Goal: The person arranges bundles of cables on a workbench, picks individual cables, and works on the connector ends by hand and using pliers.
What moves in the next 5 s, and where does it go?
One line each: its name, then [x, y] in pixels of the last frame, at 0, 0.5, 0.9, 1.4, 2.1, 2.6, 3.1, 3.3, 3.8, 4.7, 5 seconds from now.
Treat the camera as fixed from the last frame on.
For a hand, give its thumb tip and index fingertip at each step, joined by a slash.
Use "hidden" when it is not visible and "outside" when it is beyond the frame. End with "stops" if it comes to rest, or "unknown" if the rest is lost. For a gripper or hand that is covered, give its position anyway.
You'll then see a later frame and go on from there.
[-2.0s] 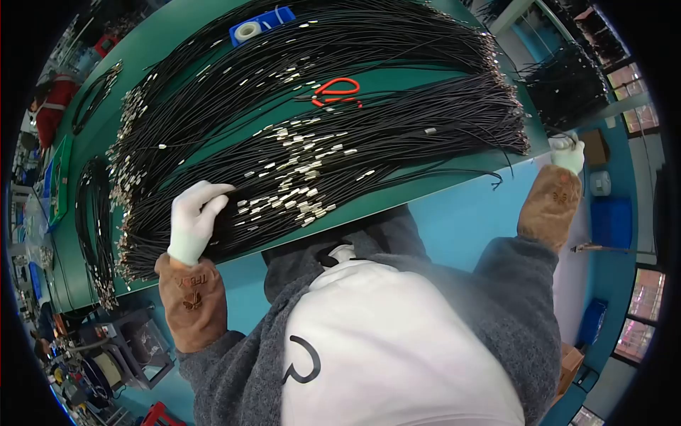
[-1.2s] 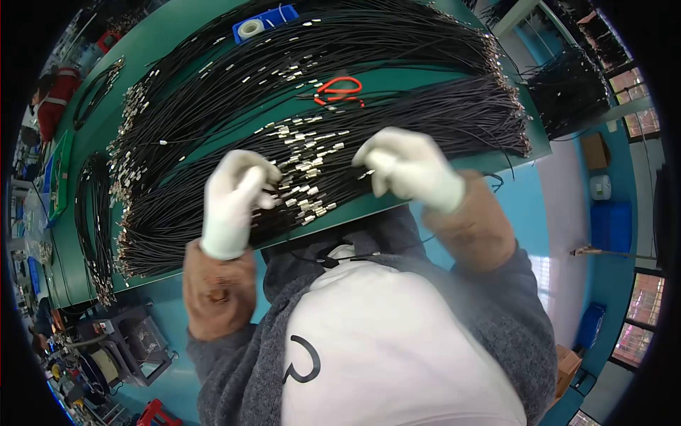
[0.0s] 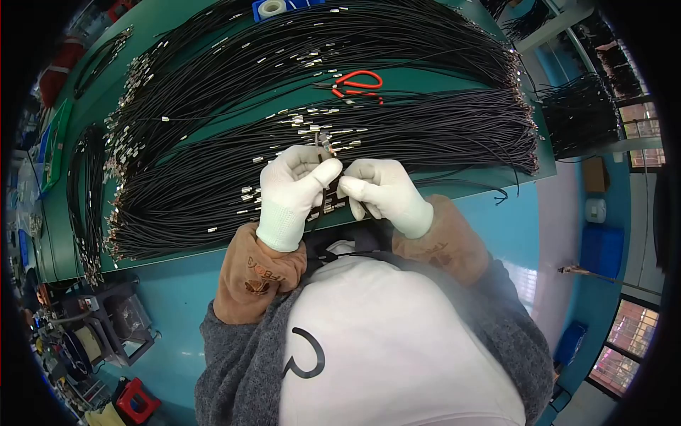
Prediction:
black cable with metal terminals: [340, 253] [352, 252] [353, 252] [300, 129] [253, 142] [277, 151] [282, 145] [286, 134] [289, 128] hidden hidden
left hand: [332, 163]/[328, 163] [336, 172]/[340, 174] [338, 172]/[342, 174] [33, 177]/[34, 161] [136, 196]/[127, 186] [149, 196]/[143, 187] [147, 196]/[144, 186] [146, 195]/[144, 185] [145, 199]/[144, 191] [372, 195]/[374, 188] [370, 194]/[369, 188]
right hand: [345, 183]/[346, 193] [343, 142]/[344, 155] [344, 145]/[346, 157] [613, 68]/[600, 53] [422, 102]/[415, 90] [423, 114]/[417, 102] [421, 112]/[421, 104] [425, 113]/[423, 101] [433, 114]/[427, 105] [496, 188]/[488, 192] [525, 140]/[516, 140]

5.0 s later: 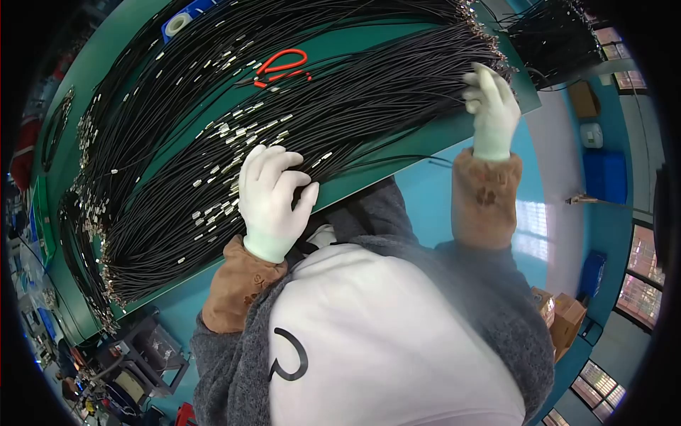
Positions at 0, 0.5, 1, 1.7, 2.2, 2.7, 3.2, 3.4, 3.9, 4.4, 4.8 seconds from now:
thick bundle of black cables with many white labels: [261, 149] [261, 149] [261, 149] [261, 149] [261, 149] [261, 149] [270, 112] [267, 115] [272, 128] [259, 149] [252, 166]
left hand: [311, 185]/[305, 181] [307, 189]/[302, 178] [271, 255]/[267, 244] [251, 242]/[230, 225] [336, 187]/[347, 155] [368, 172]/[381, 137] [440, 142]/[463, 102] [452, 105]/[460, 80] [454, 69]/[445, 51] [241, 114]/[243, 95] [199, 191]/[198, 182]
right hand: [487, 74]/[477, 76] [416, 170]/[410, 159] [387, 186]/[388, 167] [415, 146]/[420, 124] [406, 170]/[390, 174] [473, 113]/[463, 115] [488, 117]/[484, 105] [484, 119]/[493, 101] [504, 77]/[516, 86] [503, 83]/[515, 79] [510, 82]/[513, 67]

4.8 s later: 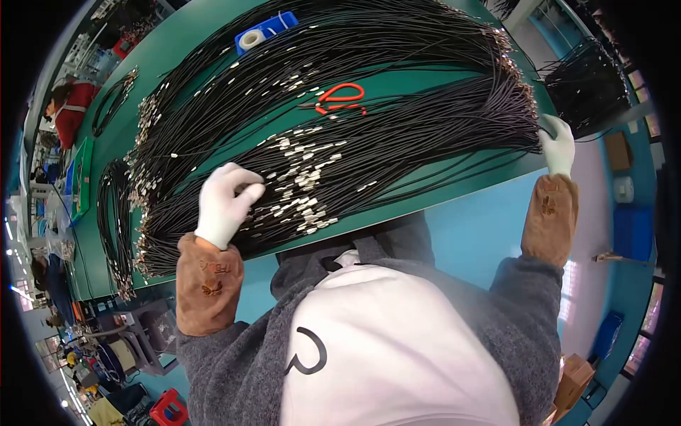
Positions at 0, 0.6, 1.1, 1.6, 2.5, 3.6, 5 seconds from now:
black cable with metal terminals: hidden [270, 171] [218, 177] [302, 160] [402, 170] [303, 235] [302, 205]
left hand: [255, 189]/[255, 182] [233, 196]/[238, 191] [172, 217]/[170, 209] [204, 221]/[210, 210] [186, 226]/[190, 218] [299, 168]/[303, 159] [281, 129]/[292, 133]
right hand: [541, 132]/[544, 117] [550, 104]/[549, 94] [426, 137]/[420, 119] [573, 87]/[584, 66] [610, 130]/[613, 120] [330, 191]/[327, 193] [310, 147]/[308, 151]

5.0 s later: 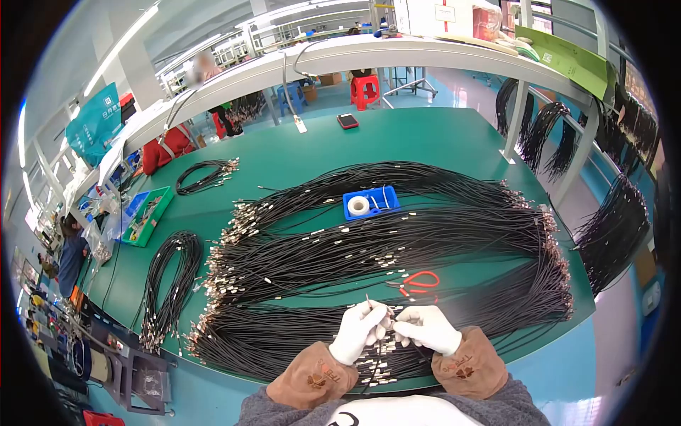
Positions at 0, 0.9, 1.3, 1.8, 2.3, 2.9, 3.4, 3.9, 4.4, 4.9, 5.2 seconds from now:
black cable with metal terminals: [381, 367] [407, 391] [420, 390] [411, 403] [399, 395] [394, 394] [393, 395] [393, 395] [391, 396] [391, 394] [399, 389]
right hand: [399, 328]/[397, 329] [448, 149]/[439, 151] [476, 167]/[470, 172] [447, 271]/[440, 277] [416, 313]/[410, 314] [405, 319]/[402, 317] [414, 319]/[412, 322] [409, 348]/[406, 353] [406, 351]/[406, 351] [407, 347]/[408, 346] [417, 316]/[413, 319]

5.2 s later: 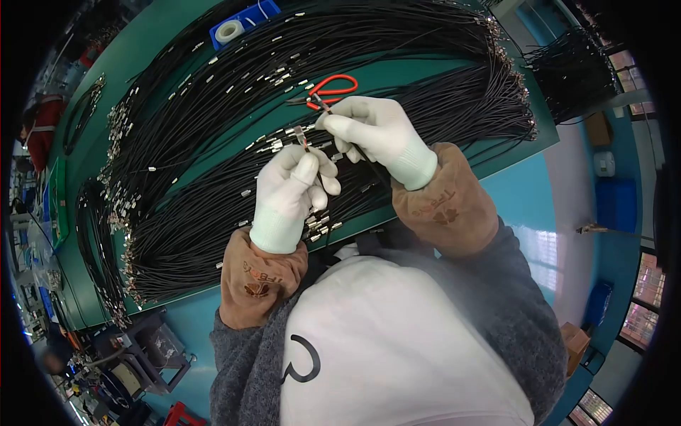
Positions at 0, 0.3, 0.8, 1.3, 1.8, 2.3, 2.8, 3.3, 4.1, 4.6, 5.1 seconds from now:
black cable with metal terminals: [346, 245] [341, 250] [343, 249] [236, 183] [220, 19] [239, 34] hidden hidden hidden hidden hidden
left hand: [307, 151]/[321, 157] [310, 158]/[323, 163] [315, 161]/[327, 165] [32, 219]/[34, 207] [59, 178]/[63, 167] [93, 177]/[99, 168] [184, 58]/[171, 52] [224, 68]/[214, 60] [190, 150]/[159, 100] [179, 157]/[150, 111] [263, 231]/[259, 220]
right hand: [332, 126]/[329, 134] [311, 125]/[314, 140] [314, 127]/[317, 143] unknown

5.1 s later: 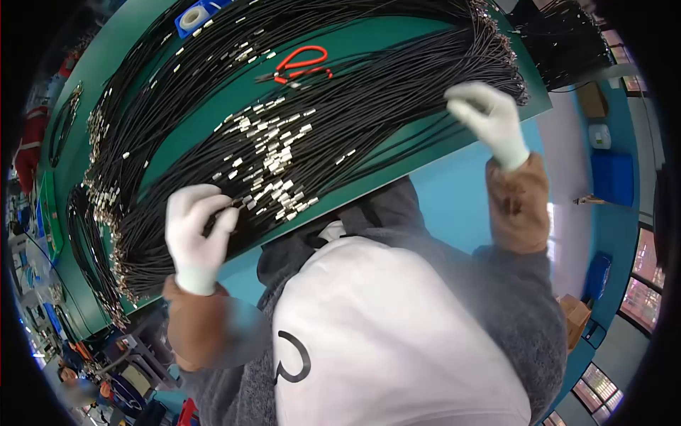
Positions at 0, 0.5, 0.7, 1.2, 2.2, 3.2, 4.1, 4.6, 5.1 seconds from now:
black cable with metal terminals: hidden hidden [281, 148] [212, 84] [163, 129] [438, 85] [355, 272] [320, 235] [303, 228]
left hand: [233, 214]/[227, 203] [275, 167]/[271, 164] [234, 172]/[234, 166] [137, 218]/[141, 207] [208, 205]/[209, 194] [165, 216]/[163, 200] [96, 297]/[102, 301] [240, 128]/[251, 126] [239, 129]/[248, 123]
right hand: [454, 107]/[449, 95] [354, 167]/[346, 160] [359, 141]/[341, 136] [391, 64]/[353, 56] [161, 43]/[115, 19] [585, 91]/[576, 81] [603, 65]/[588, 38] [284, 152]/[287, 152] [284, 160]/[288, 158]

